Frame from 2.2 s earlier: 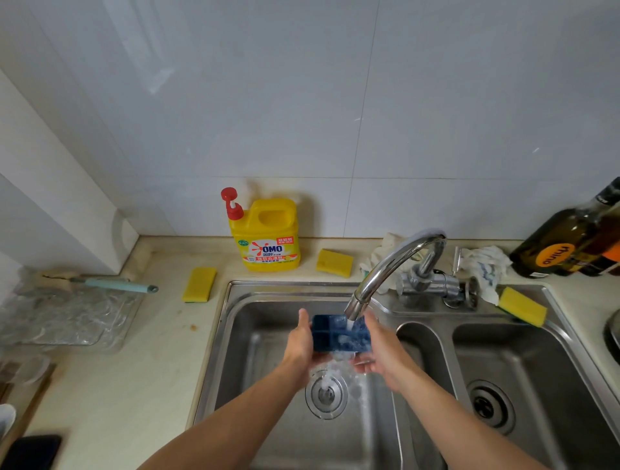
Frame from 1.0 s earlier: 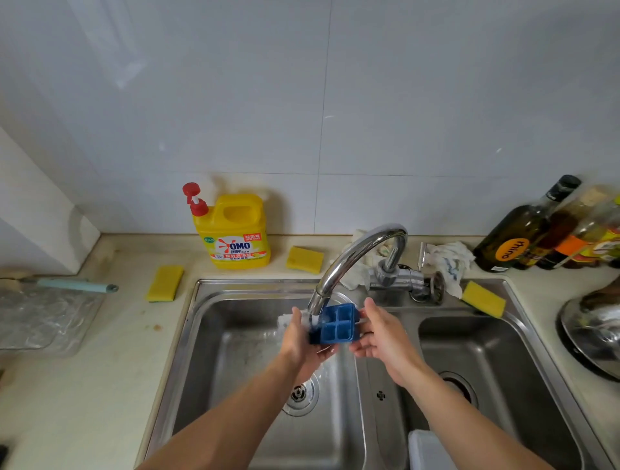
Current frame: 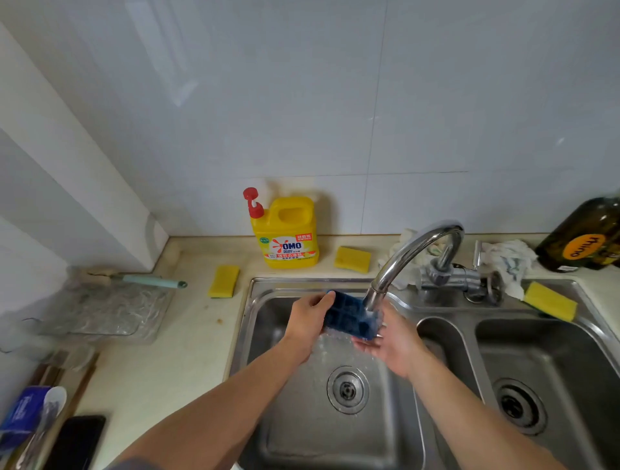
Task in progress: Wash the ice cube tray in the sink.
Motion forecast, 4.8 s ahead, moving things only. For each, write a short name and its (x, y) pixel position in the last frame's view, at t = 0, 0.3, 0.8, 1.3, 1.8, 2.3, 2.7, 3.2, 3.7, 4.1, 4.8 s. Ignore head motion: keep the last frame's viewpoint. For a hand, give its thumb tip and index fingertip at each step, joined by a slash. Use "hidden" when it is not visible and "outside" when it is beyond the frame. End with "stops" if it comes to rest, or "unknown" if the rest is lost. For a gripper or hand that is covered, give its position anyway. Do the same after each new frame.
blue ice cube tray: (352, 316) (356, 319) (392, 321) (368, 325) (352, 313) (389, 328) (384, 346) (418, 337) (559, 280) (556, 358) (570, 292)
left hand: (332, 294)/(337, 298) (341, 303)/(344, 300) (368, 314)/(380, 324) (344, 308)/(350, 326) (334, 302)/(334, 302) (363, 313)/(372, 326) (360, 331)/(374, 334) (371, 338)/(376, 350) (443, 356)/(443, 362) (479, 380)/(479, 384) (498, 358)/(498, 359)
right hand: (376, 300)/(363, 312) (382, 301)/(365, 311) (430, 299)/(413, 310) (396, 310)/(385, 326) (379, 302)/(369, 315) (416, 298)/(404, 335) (406, 321)/(397, 354) (430, 349)/(435, 344) outside outside outside

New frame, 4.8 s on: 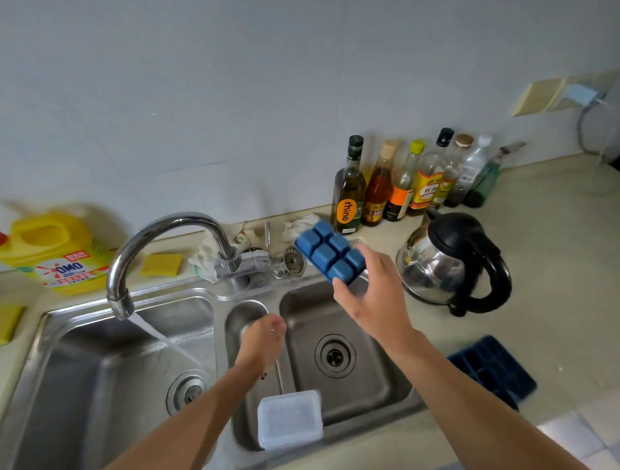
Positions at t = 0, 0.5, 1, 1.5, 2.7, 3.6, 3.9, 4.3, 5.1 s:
blue ice cube tray: (330, 253) (342, 277) (402, 343) (467, 369) (482, 382) (474, 381) stops
blue ice cube tray: (508, 366) (508, 366) (508, 366) (484, 356) (486, 343) (225, 373) (188, 361) (185, 349) (187, 337)
translucent plastic tray lid: (508, 364) (508, 364) (508, 364) (490, 356) (504, 347) (221, 383) (174, 367) (169, 350) (153, 333)
left hand: (279, 325)/(283, 326) (293, 326)/(298, 332) (377, 354)/(371, 337) (441, 356)/(460, 361) (507, 389)/(448, 334) (168, 379)/(214, 367) (120, 355)/(163, 354) (131, 330)/(171, 338) (153, 304)/(167, 322)
right hand: (334, 282)/(349, 251) (350, 305)/(359, 286) (436, 351)/(419, 358) (527, 363)/(522, 378) (566, 377)/(556, 380) (232, 408)/(252, 397) (148, 414)/(166, 372) (143, 375)/(150, 354) (127, 344)/(149, 327)

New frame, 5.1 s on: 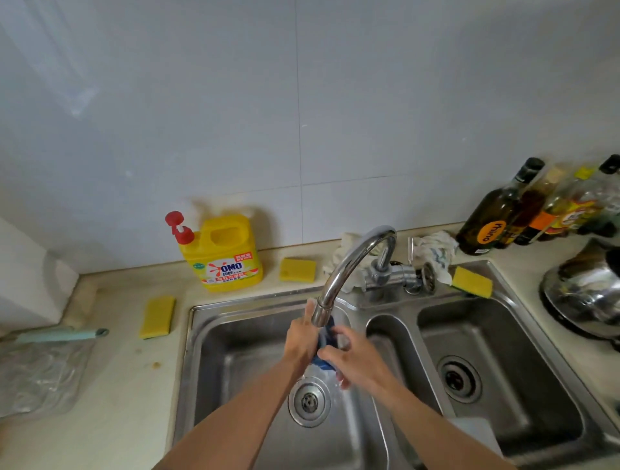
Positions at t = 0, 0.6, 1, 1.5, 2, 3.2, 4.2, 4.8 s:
blue ice cube tray: (325, 345) (315, 346) (323, 341) (325, 351) (320, 349) (313, 337) (319, 349) (323, 337)
translucent plastic tray lid: (330, 341) (399, 357) (452, 436) stops
left hand: (316, 311)/(329, 330) (311, 323)/(314, 338) (310, 328)/(320, 334) (305, 317)/(325, 330) (298, 315)/(330, 327) (311, 344)/(313, 326) (309, 339)/(315, 329) (307, 345)/(315, 343)
right hand: (320, 351)/(324, 335) (410, 387)/(411, 347) (482, 462)/(465, 402) (499, 460)/(463, 395) (352, 367)/(357, 343) (330, 345)/(325, 336) (329, 335)/(326, 320) (335, 327)/(329, 316)

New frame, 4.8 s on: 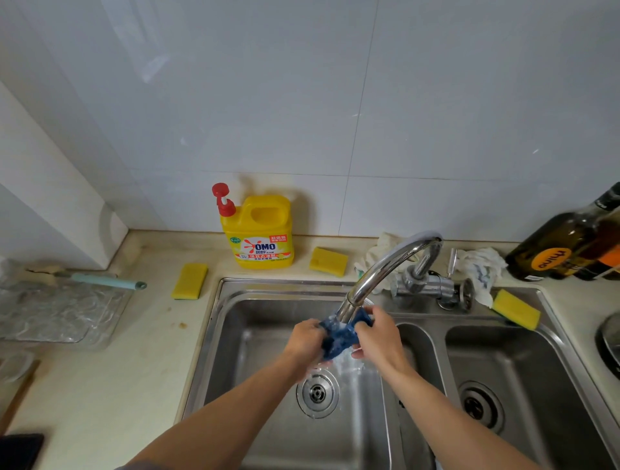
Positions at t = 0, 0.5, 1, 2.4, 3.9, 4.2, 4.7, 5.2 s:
blue ice cube tray: (344, 333) (349, 336) (345, 334) (355, 342) (357, 331) (351, 331) (327, 330) (361, 353)
left hand: (327, 338)/(335, 338) (337, 326)/(340, 317) (326, 337)/(333, 322) (306, 309)/(334, 328) (331, 324)/(346, 334) (325, 309)/(336, 321) (303, 309)/(310, 313) (344, 325)/(364, 353)
right hand: (359, 326)/(354, 314) (361, 336)/(357, 332) (359, 323)/(361, 325) (374, 314)/(362, 327) (383, 304)/(378, 315) (376, 312)/(370, 318) (346, 313)/(340, 319) (375, 321)/(371, 331)

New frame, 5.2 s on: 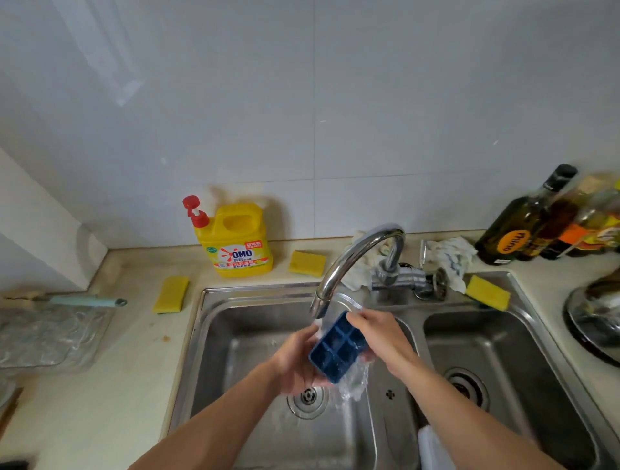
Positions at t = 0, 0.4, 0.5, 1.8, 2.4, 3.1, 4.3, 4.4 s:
blue ice cube tray: (338, 347) (329, 332) (325, 334) (384, 353) (498, 375) (559, 380) (476, 378) (470, 383)
left hand: (320, 321)/(343, 347) (320, 320)/(334, 335) (318, 314)/(328, 332) (395, 377)/(384, 336) (547, 405)/(512, 360) (588, 418)/(585, 361) (495, 399)/(487, 362) (490, 405)/(481, 367)
right hand: (348, 314)/(346, 325) (396, 269)/(408, 267) (406, 252)/(422, 252) (399, 368)/(400, 338) (554, 400)/(535, 365) (619, 376)/(597, 396) outside outside

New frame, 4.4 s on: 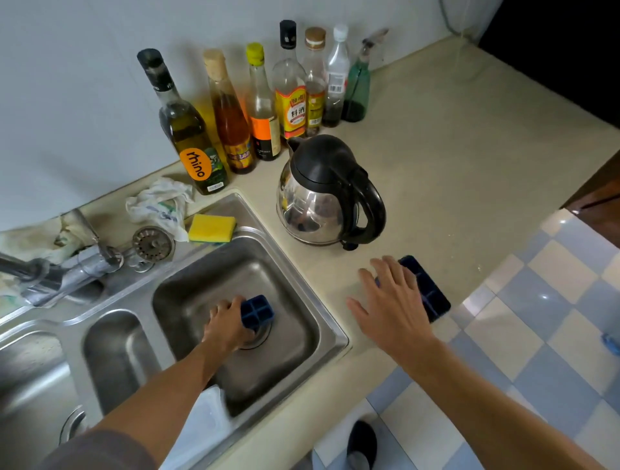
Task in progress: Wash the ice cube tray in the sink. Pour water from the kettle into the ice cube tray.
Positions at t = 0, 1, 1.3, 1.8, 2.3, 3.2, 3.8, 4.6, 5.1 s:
blue ice cube tray: (386, 285) (391, 299) (393, 303) (393, 303) hidden hidden hidden hidden hidden
steel kettle with black handle: (324, 192) (324, 192) (324, 192) (319, 205) (298, 287) (314, 315) stops
left hand: (254, 333)/(244, 300) (263, 328)/(244, 296) (264, 282)/(247, 271) (263, 295)/(264, 296) (235, 319)/(252, 312) (246, 363)/(274, 358) (248, 368)/(274, 371) (249, 370)/(272, 362) (252, 369)/(275, 360)
right hand: (353, 298)/(367, 278) (339, 260)/(352, 268) (371, 180)/(375, 191) (356, 180)/(355, 225) (315, 260)/(337, 309) (269, 297)/(310, 328) (254, 301)/(297, 330) (240, 302)/(282, 328) (241, 299)/(286, 327)

